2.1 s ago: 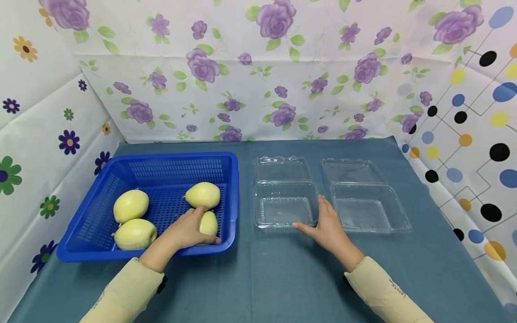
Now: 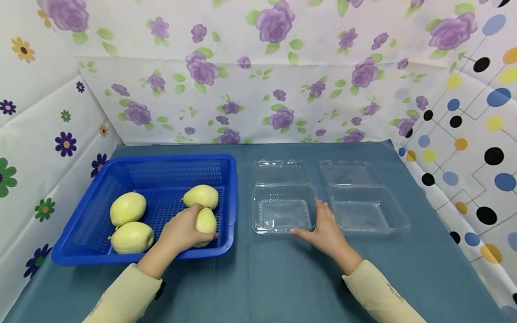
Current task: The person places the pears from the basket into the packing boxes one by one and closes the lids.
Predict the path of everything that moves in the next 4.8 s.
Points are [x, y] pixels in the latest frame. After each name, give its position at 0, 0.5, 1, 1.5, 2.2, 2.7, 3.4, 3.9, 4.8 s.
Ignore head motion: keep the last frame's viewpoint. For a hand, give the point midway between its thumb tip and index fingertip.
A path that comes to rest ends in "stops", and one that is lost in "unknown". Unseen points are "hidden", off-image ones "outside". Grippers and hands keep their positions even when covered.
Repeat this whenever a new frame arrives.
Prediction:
pale yellow pear: [204, 223] [205, 217] [203, 214] [205, 206] [216, 196] [229, 194] [243, 195] [255, 200] [271, 208]
left hand: [209, 219] [207, 213] [206, 210] [207, 200] [219, 191] [232, 188] [246, 189] [258, 195] [273, 202]

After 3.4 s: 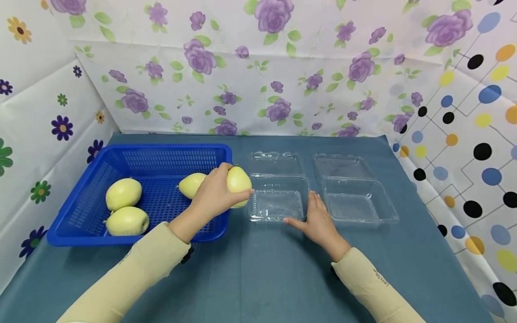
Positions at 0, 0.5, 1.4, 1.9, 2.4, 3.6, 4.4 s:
pale yellow pear: [238, 184] [250, 189] [265, 197] [266, 198] [271, 198] stops
left hand: [241, 178] [253, 184] [267, 192] [268, 193] [272, 192] stops

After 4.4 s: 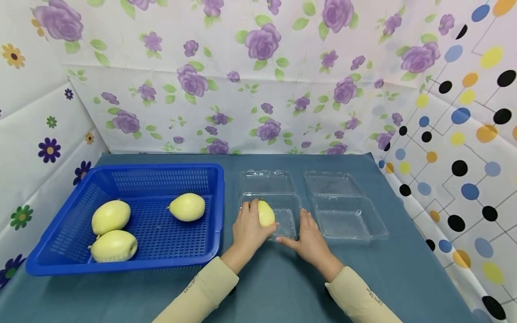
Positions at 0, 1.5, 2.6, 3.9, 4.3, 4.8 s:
left hand: [265, 210] [263, 209] [266, 209] [264, 212] [259, 215] [252, 212]

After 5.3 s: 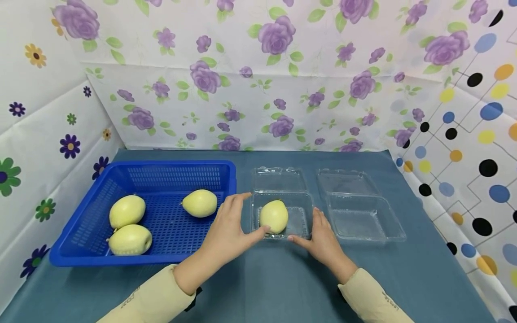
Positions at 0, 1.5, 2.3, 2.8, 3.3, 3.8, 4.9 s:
left hand: [256, 208] [222, 175] [217, 174] [213, 180] [210, 186] [209, 195] [206, 201]

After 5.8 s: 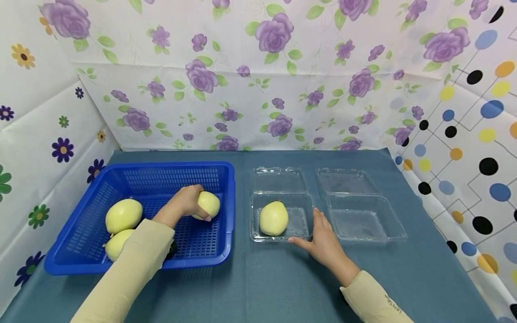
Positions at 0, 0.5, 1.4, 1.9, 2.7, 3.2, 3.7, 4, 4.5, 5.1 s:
pale yellow pear: [205, 205] [206, 200] [204, 189] [204, 184] [208, 183] [214, 180] [216, 179] [218, 177] [226, 181] [241, 186]
left hand: [207, 203] [206, 198] [203, 189] [203, 185] [207, 182] [212, 180] [213, 178] [216, 178] [224, 182] [239, 186]

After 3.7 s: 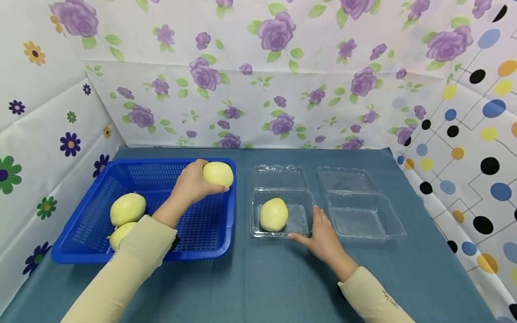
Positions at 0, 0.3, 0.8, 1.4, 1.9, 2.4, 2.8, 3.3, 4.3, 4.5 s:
pale yellow pear: [217, 175] [219, 173] [227, 177] [241, 181] [254, 183] [262, 183] [271, 185] [279, 186] [292, 198] [293, 201]
left hand: [215, 174] [218, 174] [225, 178] [240, 182] [252, 184] [259, 184] [268, 185] [275, 184] [288, 197] [289, 200]

